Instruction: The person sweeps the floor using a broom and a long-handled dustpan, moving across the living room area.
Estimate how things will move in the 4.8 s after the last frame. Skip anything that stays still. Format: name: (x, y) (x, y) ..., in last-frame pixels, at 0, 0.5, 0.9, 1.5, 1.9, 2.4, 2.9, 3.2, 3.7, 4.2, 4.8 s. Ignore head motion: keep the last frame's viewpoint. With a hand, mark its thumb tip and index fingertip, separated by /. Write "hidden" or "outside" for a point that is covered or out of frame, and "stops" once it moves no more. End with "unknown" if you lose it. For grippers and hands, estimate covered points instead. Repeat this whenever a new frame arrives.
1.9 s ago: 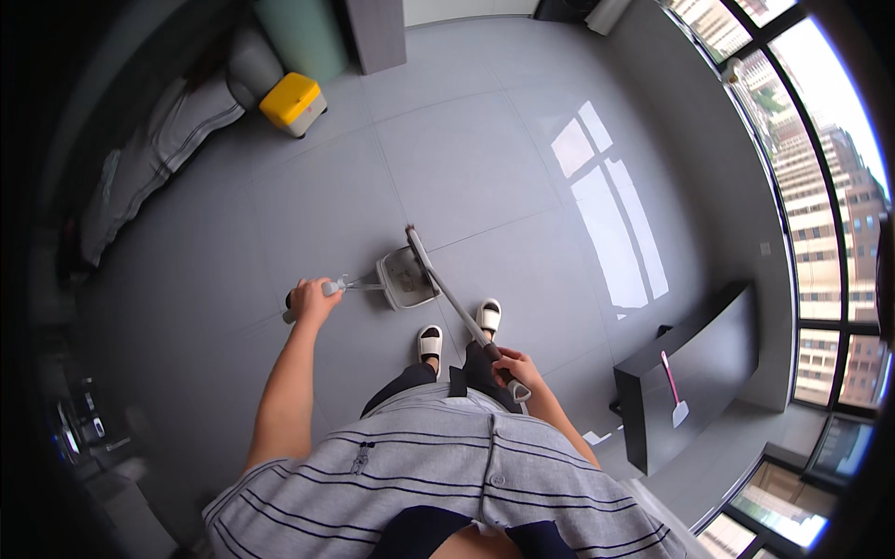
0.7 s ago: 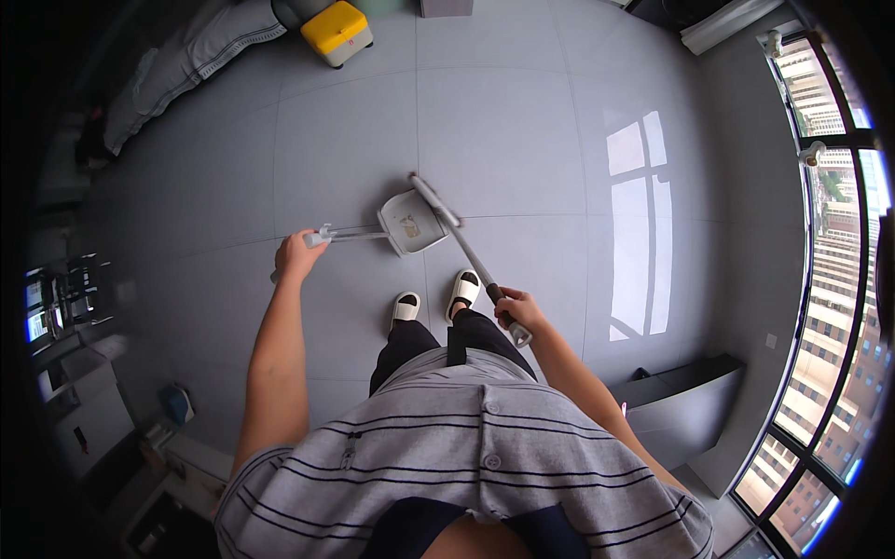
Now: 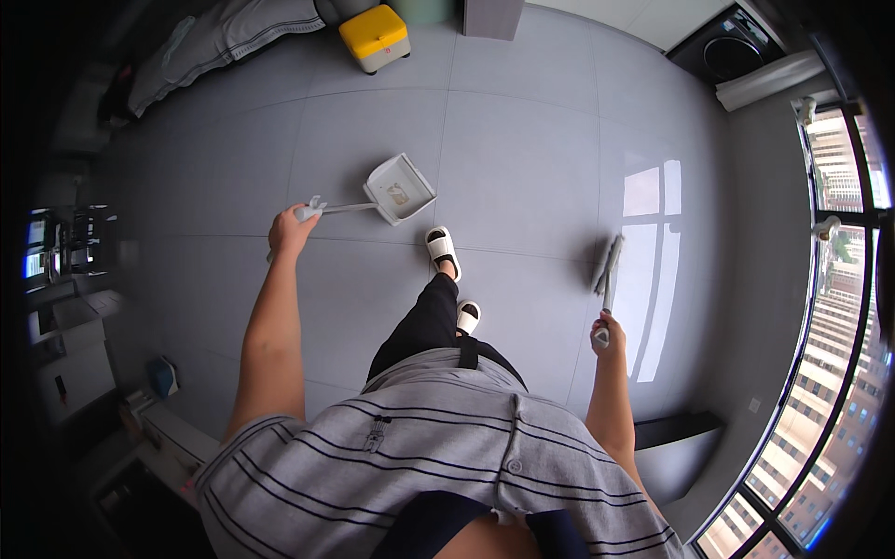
long-handled broom: (611, 279) (521, 187) (421, 174) (592, 98) (640, 91) (554, 72) (527, 92) (577, 64) (566, 21) (574, 86) (509, 121)
long-handled gray dustpan: (396, 191) (377, 160) (368, 152) (400, 97) (421, 86) (420, 80) (418, 80) (420, 82) (430, 82) (422, 86) (395, 99)
left hand: (317, 217)/(302, 208) (305, 173)/(296, 165) (305, 168)/(295, 161) (316, 132)/(304, 131) (330, 124)/(317, 124) (333, 121)/(323, 120) (340, 118)/(331, 118) (338, 120)/(328, 122) (330, 124)/(322, 124) (324, 121)/(316, 123) (314, 123)/(305, 122)
right hand: (602, 311)/(603, 315) (521, 231)/(521, 232) (467, 217)/(466, 210) (602, 132)/(600, 134) (640, 103)/(639, 106) (557, 107)/(556, 105) (560, 154)/(564, 145) (588, 109)/(589, 102) (577, 42)/(576, 41) (585, 137)/(589, 124) (514, 177)/(526, 170)

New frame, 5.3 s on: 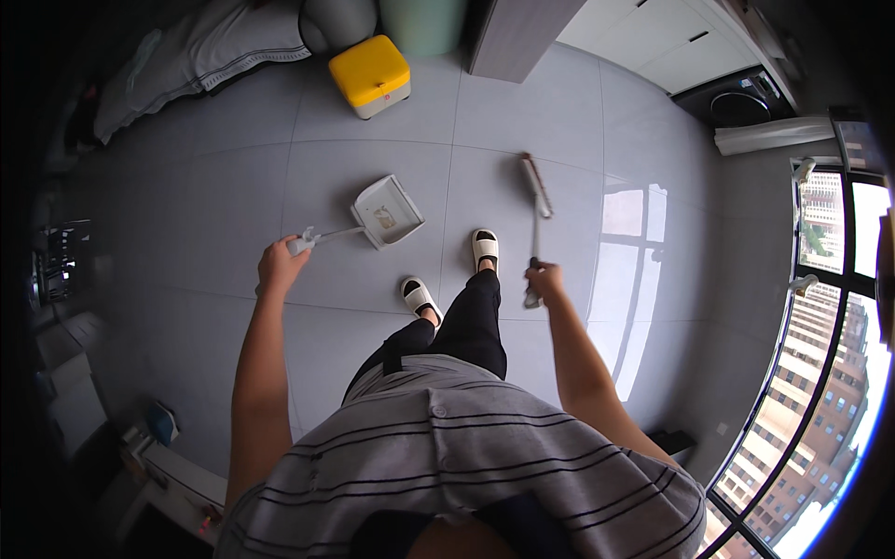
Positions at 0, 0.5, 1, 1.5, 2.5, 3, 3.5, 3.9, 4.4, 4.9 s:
long-handled broom: (537, 226) (431, 228) (478, 113) (406, 256) (678, 244) (726, 217) (752, 177) (750, 158) (722, 146) (717, 131)
long-handled gray dustpan: (385, 214) (370, 218) (338, 219) (335, 232) (635, 158) (708, 150) (730, 136) (730, 133) (724, 135) (720, 127)
left hand: (307, 251)/(298, 239) (308, 248)/(297, 239) (284, 284)/(276, 279) (280, 268)/(270, 266) (584, 143)/(566, 133) (682, 128)/(671, 118) (715, 137)/(706, 125) (728, 152)/(719, 139) (726, 161)/(717, 149) (725, 170)/(715, 161)
right hand: (527, 273)/(528, 269) (484, 304)/(481, 283) (485, 152)/(486, 151) (461, 314)/(455, 291) (663, 291)/(664, 279) (721, 249)/(720, 246) (752, 196)/(751, 197) (745, 171)/(746, 172) (726, 172)/(723, 170) (727, 159)/(723, 154)

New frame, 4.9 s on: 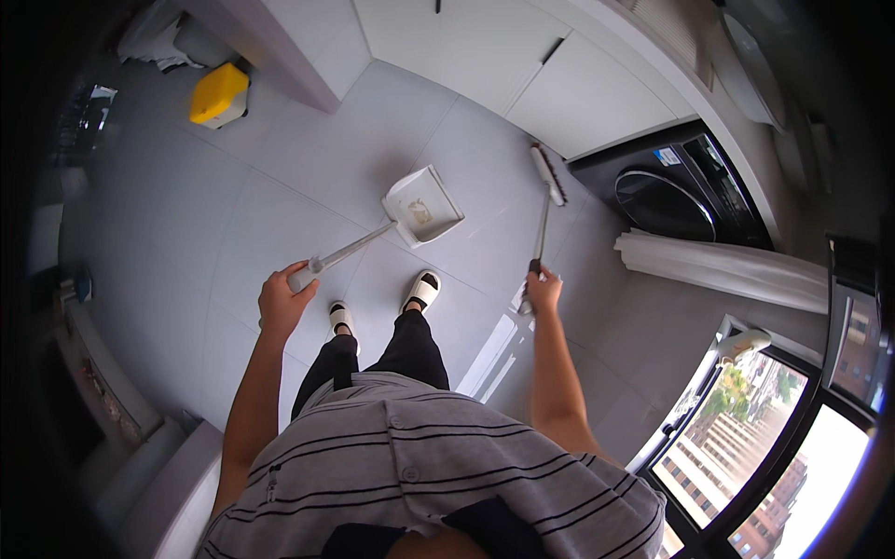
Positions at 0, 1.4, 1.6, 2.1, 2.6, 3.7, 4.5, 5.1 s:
long-handled broom: (543, 224) (301, 236) (220, 225) (155, 198) (173, 170) (122, 182) (122, 160) (131, 163)
long-handled gray dustpan: (420, 210) (190, 270) (162, 264) (119, 252) (111, 236) (102, 170) (120, 119) (130, 108)
left hand: (314, 283)/(303, 262) (167, 341)/(165, 338) (150, 340)/(149, 339) (111, 319)/(111, 319) (96, 297)/(98, 299) (83, 197)/(84, 196) (98, 138)/(98, 140) (107, 117)/(108, 120)
right hand: (530, 274)/(539, 265) (306, 264)/(308, 266) (221, 250)/(224, 249) (159, 223)/(161, 221) (173, 192)/(173, 190) (115, 202)/(116, 203) (110, 190)/(119, 186) (118, 193)/(124, 194)

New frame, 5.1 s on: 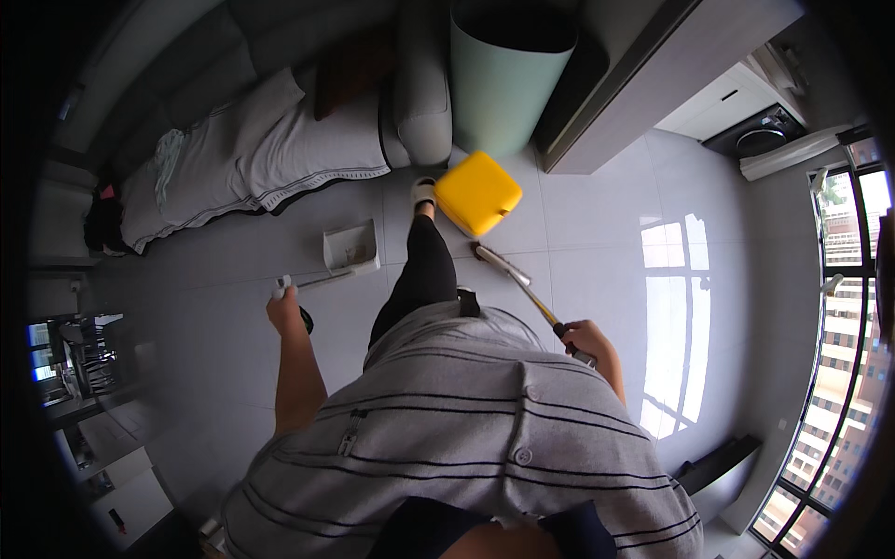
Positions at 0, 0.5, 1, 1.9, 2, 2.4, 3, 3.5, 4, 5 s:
long-handled broom: (531, 295) (530, 298) (501, 206) (444, 300) (414, 312) (373, 372) (494, 403) (344, 393) (316, 366) (317, 298)
long-handled gray dustpan: (350, 249) (364, 246) (358, 255) (321, 299) (319, 301) (325, 313) (337, 340) (296, 365) (267, 348) (265, 317)
left hand: (289, 284)/(286, 292) (298, 311)/(293, 318) (285, 322)/(278, 324) (267, 308)/(260, 299) (265, 305)/(259, 296) (263, 309)/(255, 300) (238, 358)/(233, 350) (236, 357)/(232, 345) (219, 360)/(214, 350) (215, 373)/(210, 365)
right hand: (563, 338)/(560, 335) (567, 364)/(566, 345) (515, 247)/(512, 242) (437, 347)/(447, 331) (411, 368)/(421, 350) (382, 443)/(395, 422) (466, 423)/(471, 416) (327, 434)/(341, 422) (314, 426)/(325, 409) (337, 360)/(339, 341)

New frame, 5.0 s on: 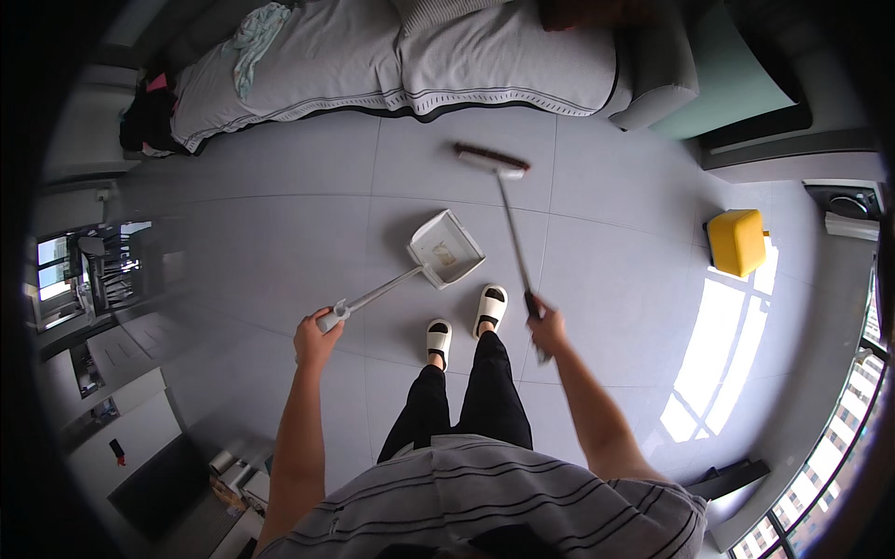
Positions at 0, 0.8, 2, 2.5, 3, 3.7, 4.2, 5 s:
long-handled broom: (513, 238) (533, 151) (474, 163) (449, 166) (510, 274) (522, 304) (509, 269) (443, 267)
long-handled gray dustpan: (443, 250) (417, 245) (390, 260) (379, 263) (378, 279) (380, 288) (372, 289) (357, 293)
left hand: (340, 324)/(330, 310) (346, 325)/(335, 318) (335, 352)/(326, 346) (334, 344)/(325, 338) (330, 343)/(321, 338) (311, 329)/(304, 323) (312, 310)/(304, 303) (307, 309)/(301, 303)
right hand: (531, 320)/(534, 296) (543, 202)/(543, 180) (507, 219)/(504, 196) (489, 216)/(482, 192) (573, 366)/(568, 335) (505, 350)/(507, 347) (512, 327)/(522, 307) (465, 326)/(467, 301)

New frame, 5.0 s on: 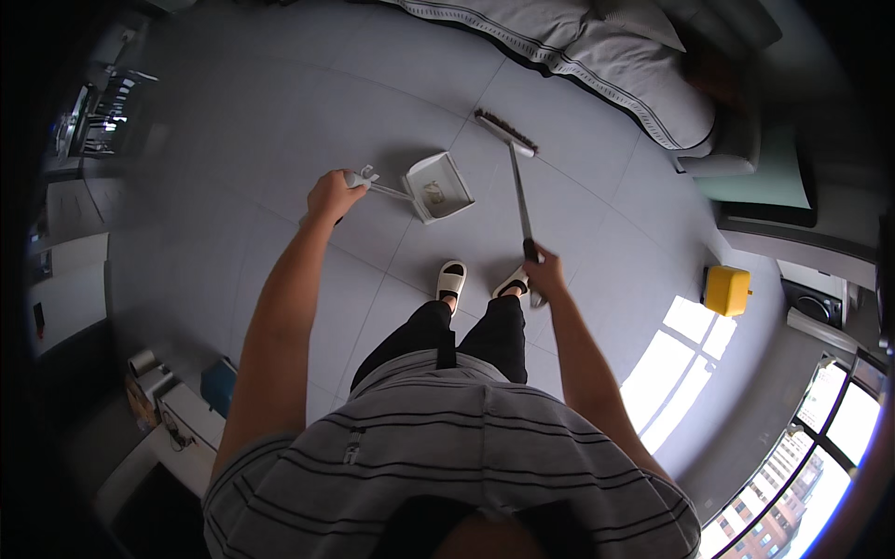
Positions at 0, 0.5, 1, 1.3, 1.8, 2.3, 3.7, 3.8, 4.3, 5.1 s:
long-handled broom: (522, 200) (533, 248) (500, 266) (478, 254) (519, 169) (478, 291) (641, 396) (626, 389) (516, 401) (640, 341)
long-handled gray dustpan: (435, 189) (421, 206) (421, 209) (415, 210) (403, 224) (410, 232) (577, 335) (571, 342) (527, 367) (529, 354)
left hand: (364, 186)/(354, 179) (344, 202)/(335, 189) (356, 199)/(347, 187) (353, 204)/(342, 191) (331, 257)/(322, 249) (336, 255)/(327, 247) (469, 344)/(462, 320) (469, 348)/(461, 324) (478, 347)/(475, 325) (437, 394)/(423, 378)
right hand: (526, 266)/(531, 242) (566, 331)/(568, 304) (510, 334)/(516, 313) (525, 354)/(524, 328) (530, 216)/(530, 205) (524, 389)/(526, 362) (611, 412)/(609, 410) (589, 410)/(589, 407) (493, 454)/(503, 438) (615, 368)/(616, 362)

